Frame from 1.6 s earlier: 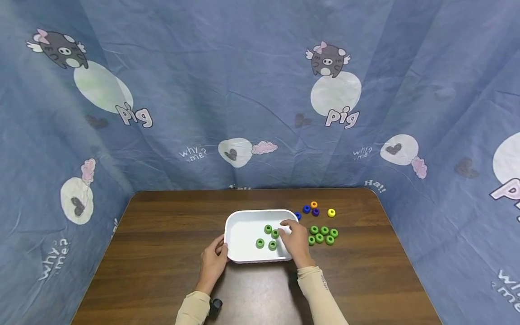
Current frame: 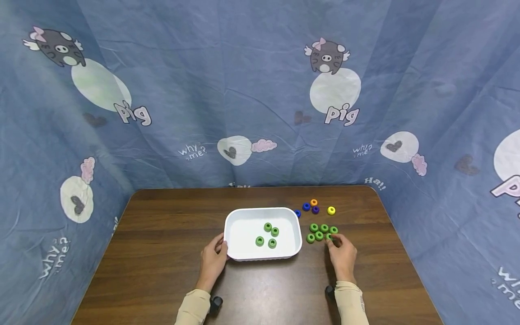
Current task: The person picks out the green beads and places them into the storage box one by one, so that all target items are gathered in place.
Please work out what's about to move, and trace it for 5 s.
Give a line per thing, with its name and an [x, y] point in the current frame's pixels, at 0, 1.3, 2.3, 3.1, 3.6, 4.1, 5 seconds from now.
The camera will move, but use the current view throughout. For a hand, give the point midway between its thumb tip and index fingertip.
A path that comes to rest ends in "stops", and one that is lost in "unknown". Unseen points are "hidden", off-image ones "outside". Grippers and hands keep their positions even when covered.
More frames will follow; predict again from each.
green bead: [328, 237] [327, 236] [327, 237] [331, 237] [329, 229] [320, 226] [290, 228]
right hand: [321, 237] [320, 237] [319, 237] [323, 236] [320, 229] [312, 227] [282, 228]

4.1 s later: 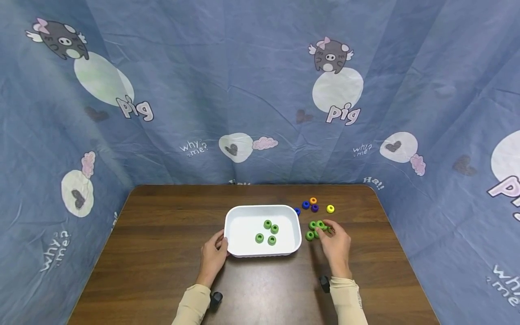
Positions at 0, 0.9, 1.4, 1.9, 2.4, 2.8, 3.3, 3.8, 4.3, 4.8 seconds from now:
green bead: [320, 224] [291, 226] [279, 231] [276, 231] stops
right hand: [311, 224] [282, 225] [270, 230] [267, 232] [266, 230] [265, 229] [265, 229] [267, 217] [289, 212] [303, 223]

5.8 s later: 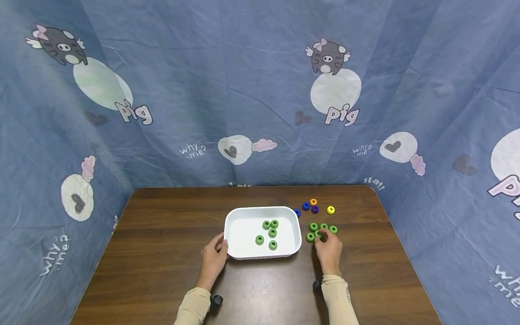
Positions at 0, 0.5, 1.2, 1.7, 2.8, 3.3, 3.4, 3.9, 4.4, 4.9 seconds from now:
green bead: [318, 236] [318, 235] [317, 234] [317, 234] [318, 234] [320, 228] [319, 226] [306, 217] [288, 220] [283, 226]
right hand: [310, 233] [310, 234] [308, 232] [308, 233] [309, 233] [310, 227] [309, 225] [297, 216] [279, 219] [274, 226]

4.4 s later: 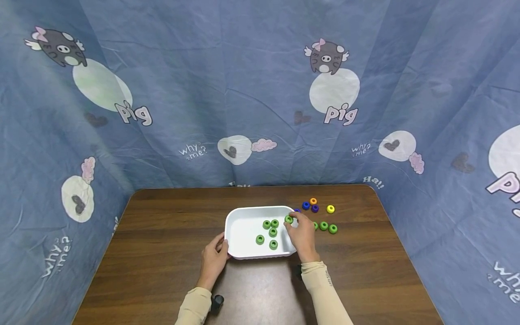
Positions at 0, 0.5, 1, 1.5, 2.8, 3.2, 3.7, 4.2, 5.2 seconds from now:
green bead: [288, 219] [283, 225] [281, 229] [278, 232] stops
right hand: [279, 218] [274, 225] [272, 230] [270, 232] [273, 221] [295, 219] [302, 229] [299, 232] [299, 233]

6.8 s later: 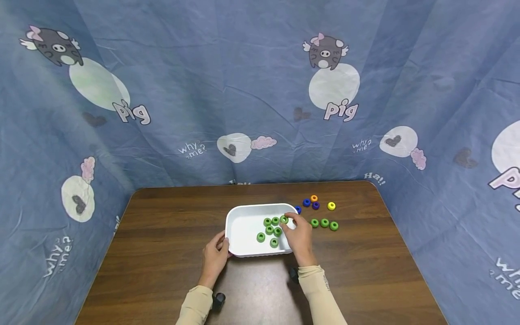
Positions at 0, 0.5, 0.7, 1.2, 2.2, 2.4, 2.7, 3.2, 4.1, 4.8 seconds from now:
green bead: [284, 219] [273, 228] [272, 229] [270, 233] [267, 236] stops
right hand: [275, 218] [263, 227] [262, 229] [260, 233] [260, 237] [259, 237] [259, 232] [289, 217] [328, 224] [326, 224]

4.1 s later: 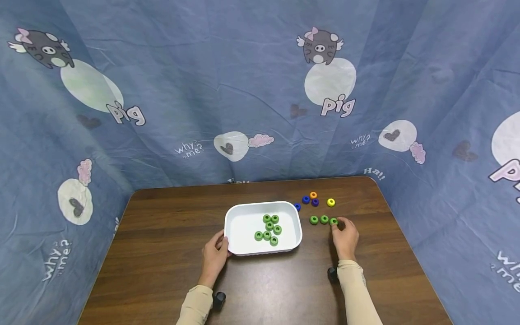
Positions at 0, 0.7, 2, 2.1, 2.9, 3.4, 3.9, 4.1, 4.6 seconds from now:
green bead: [333, 221] [334, 222] [335, 222] [335, 223] [323, 210] [300, 214] [283, 226] [281, 229] [279, 234]
right hand: [327, 221] [326, 220] [327, 222] [327, 222] [314, 209] [291, 214] [274, 225] [271, 229] [269, 234]

